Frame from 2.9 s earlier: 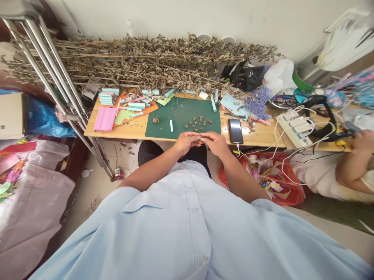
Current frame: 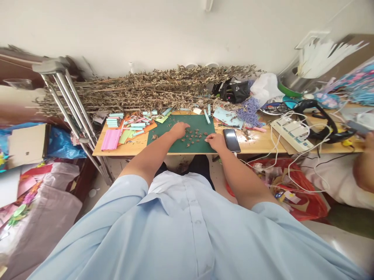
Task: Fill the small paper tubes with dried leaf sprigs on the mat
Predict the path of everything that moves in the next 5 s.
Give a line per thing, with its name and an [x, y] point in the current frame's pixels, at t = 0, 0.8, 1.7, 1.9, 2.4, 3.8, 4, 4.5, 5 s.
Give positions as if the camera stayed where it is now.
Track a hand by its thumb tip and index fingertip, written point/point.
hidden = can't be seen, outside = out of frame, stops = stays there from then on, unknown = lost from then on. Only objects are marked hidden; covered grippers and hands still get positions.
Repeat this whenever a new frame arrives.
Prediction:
large dried leaf clump: [155, 136] [155, 136] [155, 136] [155, 136] [154, 138] [177, 147] [178, 149] [179, 150] [180, 152]
left hand: [184, 132]/[189, 128] [167, 154]/[170, 154] [158, 160]/[160, 160] [160, 156]/[161, 156] [157, 145]/[157, 141] [175, 146]/[176, 145] [178, 148]/[179, 148] [180, 150]/[181, 149] [182, 152]/[182, 151]
right hand: [206, 140]/[206, 140] [207, 140]/[207, 138] [207, 141]/[204, 141] [207, 139]/[205, 141] [206, 139]/[206, 142] [178, 149]/[175, 142] [180, 151]/[176, 146] [181, 152]/[179, 151] [183, 153]/[181, 157]

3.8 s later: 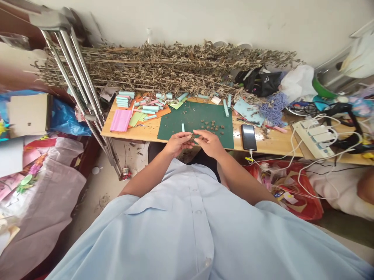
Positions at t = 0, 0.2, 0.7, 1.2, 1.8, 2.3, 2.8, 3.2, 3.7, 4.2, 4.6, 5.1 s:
large dried leaf clump: [194, 137] [195, 139] [197, 140] [198, 143] [199, 143] [200, 142] [200, 142] [190, 135] [179, 128] [169, 121] stops
small dried leaf piece: hidden hidden hidden hidden hidden hidden hidden [208, 138] [207, 138] [202, 140] [200, 141] [199, 144]
left hand: [193, 136]/[193, 135] [196, 139]/[195, 138] [198, 141]/[197, 139] [199, 143]/[198, 142] [199, 141]/[198, 141] [199, 141]/[199, 140] [200, 141]/[198, 141] [177, 127]/[176, 125] [181, 125]/[180, 118] [201, 140]/[200, 139] [201, 141]/[199, 141] [200, 145]/[199, 145]
right hand: [195, 139]/[192, 132] [196, 142]/[193, 136] [198, 143]/[195, 141] [200, 144]/[197, 148] [202, 142]/[200, 144] [202, 139]/[202, 140] [203, 138]/[203, 139] [210, 137]/[212, 137] [208, 138]/[209, 138] [203, 140]/[202, 140] [202, 142]/[201, 140] [201, 145]/[198, 145]

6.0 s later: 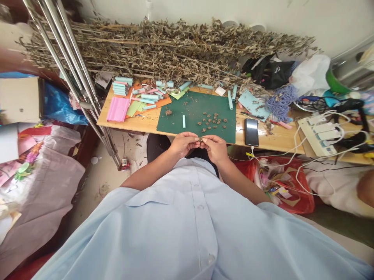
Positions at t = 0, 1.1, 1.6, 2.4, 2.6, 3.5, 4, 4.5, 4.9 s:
left hand: [200, 138]/[197, 137] [198, 135]/[195, 134] [197, 115]/[202, 112] [195, 107]/[196, 102] [197, 114]/[202, 111] [196, 113]/[202, 113] [175, 106]/[178, 105] [178, 125]/[185, 122] [180, 123]/[186, 123]
right hand: [202, 139]/[203, 138] [230, 126]/[226, 126] [229, 126]/[226, 126] [229, 126]/[225, 126] [229, 126]/[225, 127] [229, 125]/[225, 126] [229, 124]/[226, 123] [234, 123]/[231, 126] [232, 124]/[231, 127]

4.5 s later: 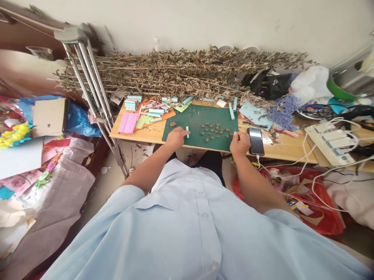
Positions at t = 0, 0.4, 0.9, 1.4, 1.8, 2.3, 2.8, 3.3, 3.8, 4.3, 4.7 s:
light blue paper tube: [188, 131] [187, 132] [189, 130] [192, 135] [198, 138] [196, 138] [196, 134] stops
left hand: [182, 136]/[189, 133] [184, 133]/[190, 133] [189, 133]/[190, 130] [193, 132]/[192, 130] [197, 136]/[196, 135] [195, 141]/[198, 133] [197, 137]/[198, 135] stops
right hand: [236, 133]/[234, 136] [235, 134]/[234, 136] [235, 134]/[233, 136] [221, 137]/[220, 133] [197, 140]/[198, 137] [195, 140]/[195, 137] [217, 143]/[217, 142] [207, 141]/[206, 138] [206, 141]/[205, 141] stops

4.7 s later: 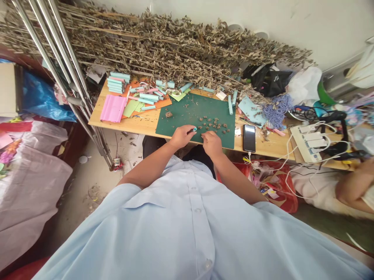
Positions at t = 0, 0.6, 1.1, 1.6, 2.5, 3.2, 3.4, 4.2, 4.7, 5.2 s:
right hand: [205, 136]/[200, 136] [202, 130]/[201, 129] [198, 129]/[198, 130] [197, 132]/[196, 130] [196, 130]/[197, 131] [197, 129]/[196, 129] [198, 130]/[195, 132] [199, 132]/[196, 132] [197, 134]/[193, 131] [195, 136]/[193, 132]

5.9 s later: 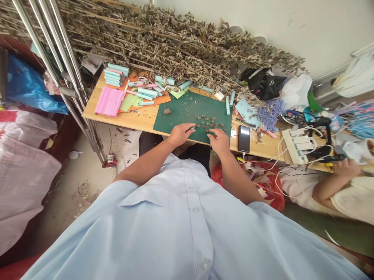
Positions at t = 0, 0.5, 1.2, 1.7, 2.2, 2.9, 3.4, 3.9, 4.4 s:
right hand: [209, 134]/[208, 131] [208, 132]/[204, 131] [207, 131]/[205, 131] [199, 129]/[198, 129] [195, 129]/[194, 129] [196, 130]/[193, 131] [195, 128]/[193, 129] [195, 131]/[192, 132] [198, 129]/[194, 127]

